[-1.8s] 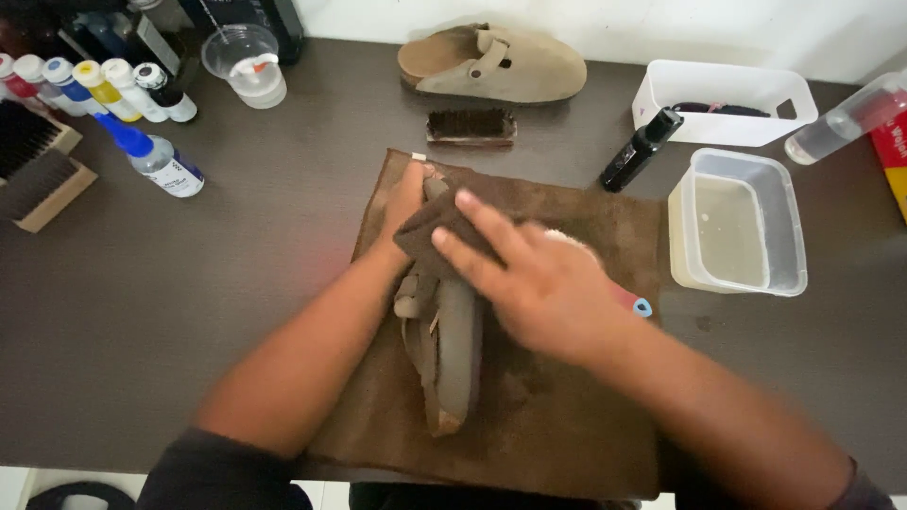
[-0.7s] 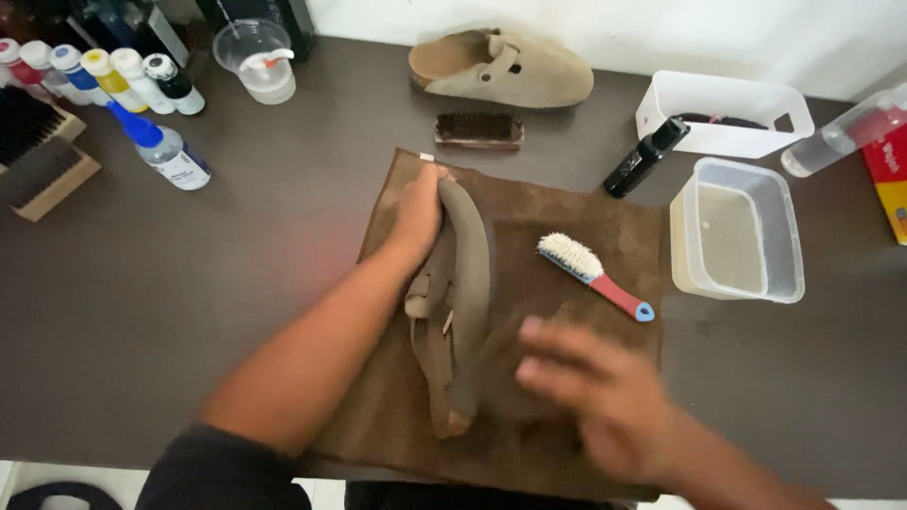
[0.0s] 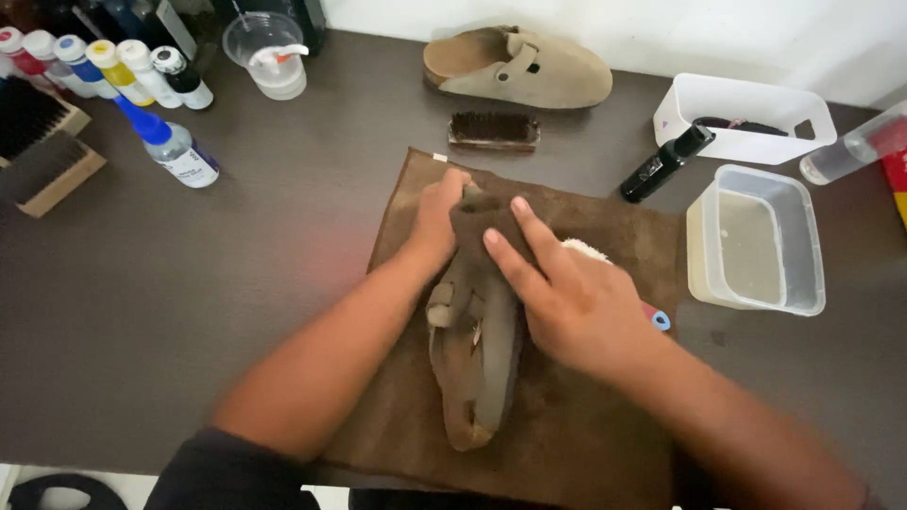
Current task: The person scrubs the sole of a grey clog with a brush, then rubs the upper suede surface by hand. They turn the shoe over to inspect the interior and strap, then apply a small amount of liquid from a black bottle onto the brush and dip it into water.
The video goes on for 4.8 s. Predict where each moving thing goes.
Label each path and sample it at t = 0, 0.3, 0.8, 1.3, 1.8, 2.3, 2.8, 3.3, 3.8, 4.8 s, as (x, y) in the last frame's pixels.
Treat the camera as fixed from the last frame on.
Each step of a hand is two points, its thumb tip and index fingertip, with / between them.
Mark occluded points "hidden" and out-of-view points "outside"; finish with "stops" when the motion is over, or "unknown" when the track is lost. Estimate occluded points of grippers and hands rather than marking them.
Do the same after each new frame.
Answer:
dark grey suede clog: (475, 323) (470, 318) (473, 309) (477, 318) (470, 322) (470, 306) (471, 312) (469, 314) (470, 314) (495, 311)
small dark brown cloth: (489, 238) (505, 297) (511, 408) (512, 203) (506, 290) (490, 413) (560, 367) (545, 163) (537, 157) (573, 167)
left hand: (462, 179)/(458, 200) (462, 178)/(456, 199) (458, 175)/(472, 191) (459, 173)/(460, 198) (462, 175)/(460, 198) (455, 175)/(473, 192) (460, 172)/(473, 194) (467, 172)/(475, 189) (467, 172)/(477, 188) (479, 171)/(476, 201)
right hand: (546, 279)/(492, 241) (544, 362)/(503, 322) (550, 476)/(509, 436) (588, 261)/(513, 221) (545, 351)/(498, 312) (527, 463)/(494, 444) (645, 413)/(577, 394) (604, 194)/(564, 175) (572, 211)/(550, 178) (529, 441)/(551, 348)

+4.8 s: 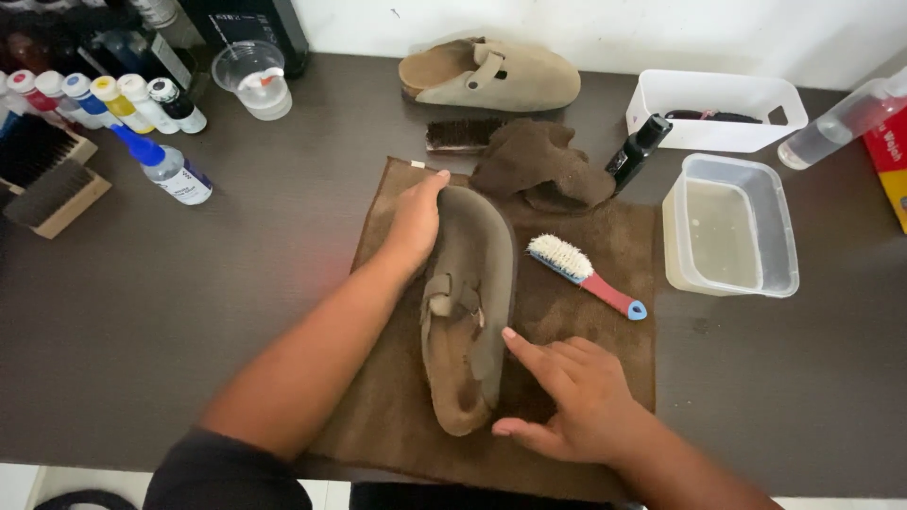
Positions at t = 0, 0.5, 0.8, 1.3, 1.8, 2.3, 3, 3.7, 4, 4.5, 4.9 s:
dark grey suede clog: (468, 307) (485, 310) (487, 312) (493, 312) (491, 311) (481, 329) (487, 322) (522, 286) (536, 292) (544, 296) (535, 303)
left hand: (444, 174)/(444, 203) (464, 184)/(463, 209) (483, 206)/(457, 221) (481, 326)/(477, 255) (454, 291)/(465, 286) (463, 288)/(468, 282) (472, 295)/(501, 291) (480, 263)/(448, 303) (504, 278)/(482, 327) (507, 305)/(520, 301) (502, 311)/(491, 321)
right hand: (492, 426)/(509, 335) (498, 410)/(521, 315) (503, 388)/(520, 316) (514, 373)/(525, 313) (511, 378)/(528, 328) (534, 365)/(548, 322) (594, 306)/(593, 263) (623, 295)/(626, 255) (635, 294)/(637, 254) (650, 297)/(646, 259) (648, 297)/(644, 261)

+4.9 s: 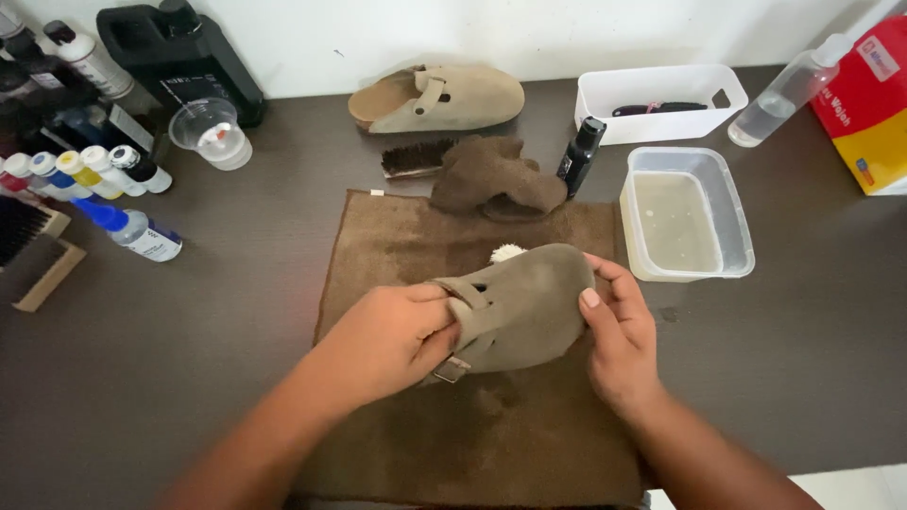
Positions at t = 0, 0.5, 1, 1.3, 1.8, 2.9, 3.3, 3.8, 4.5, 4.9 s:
dark grey suede clog: (489, 315) (492, 323) (485, 320) (491, 320) (500, 307) (505, 325) (503, 325) (505, 333) (503, 340) (503, 344)
left hand: (453, 327)/(444, 338) (471, 334)/(488, 355) (448, 339)/(480, 357) (434, 338)/(440, 351) (445, 321)/(446, 314) (487, 365)/(475, 378) (455, 369)/(451, 382) (469, 389)/(501, 371) (461, 393)/(472, 381) (462, 396)/(446, 396)
right hand: (600, 294)/(594, 259) (604, 292)/(596, 257) (598, 299)/(596, 261) (607, 294)/(605, 257) (612, 294)/(610, 257) (606, 285)/(600, 257) (602, 289)/(594, 261) (606, 295)/(601, 263) (613, 298)/(606, 268) (614, 308)/(613, 278)

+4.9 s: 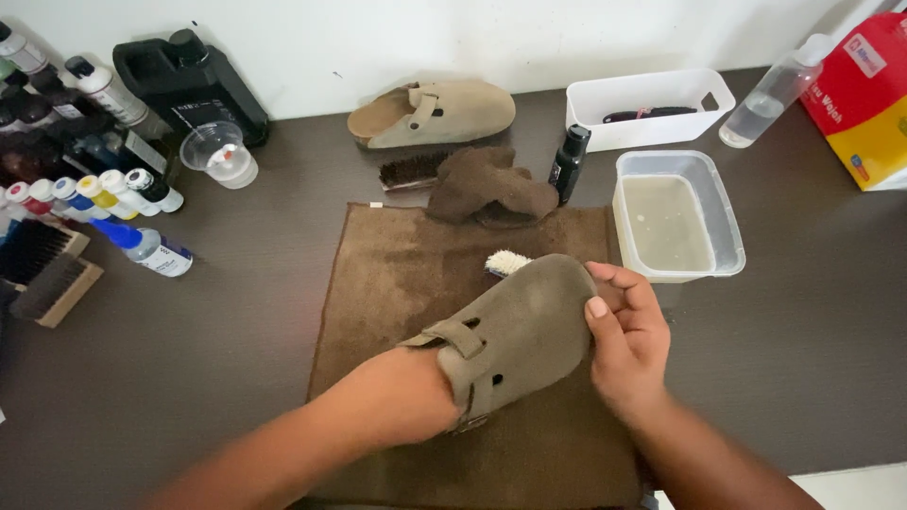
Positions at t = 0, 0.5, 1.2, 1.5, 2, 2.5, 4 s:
dark grey suede clog: (496, 344) (500, 341) (495, 347) (478, 327) (461, 313) (459, 315) (509, 362)
left hand: (457, 397)/(441, 397) (437, 405)/(440, 402) (452, 402)/(454, 399) (452, 385)/(453, 382) (454, 367)/(455, 365) (455, 364)/(469, 342) (498, 409)/(513, 413)
right hand: (603, 306)/(602, 278) (600, 294)/(594, 269) (589, 289)/(579, 265) (571, 298)/(569, 266) (481, 393)/(466, 363) (508, 344)/(502, 311) (590, 305)/(560, 261)

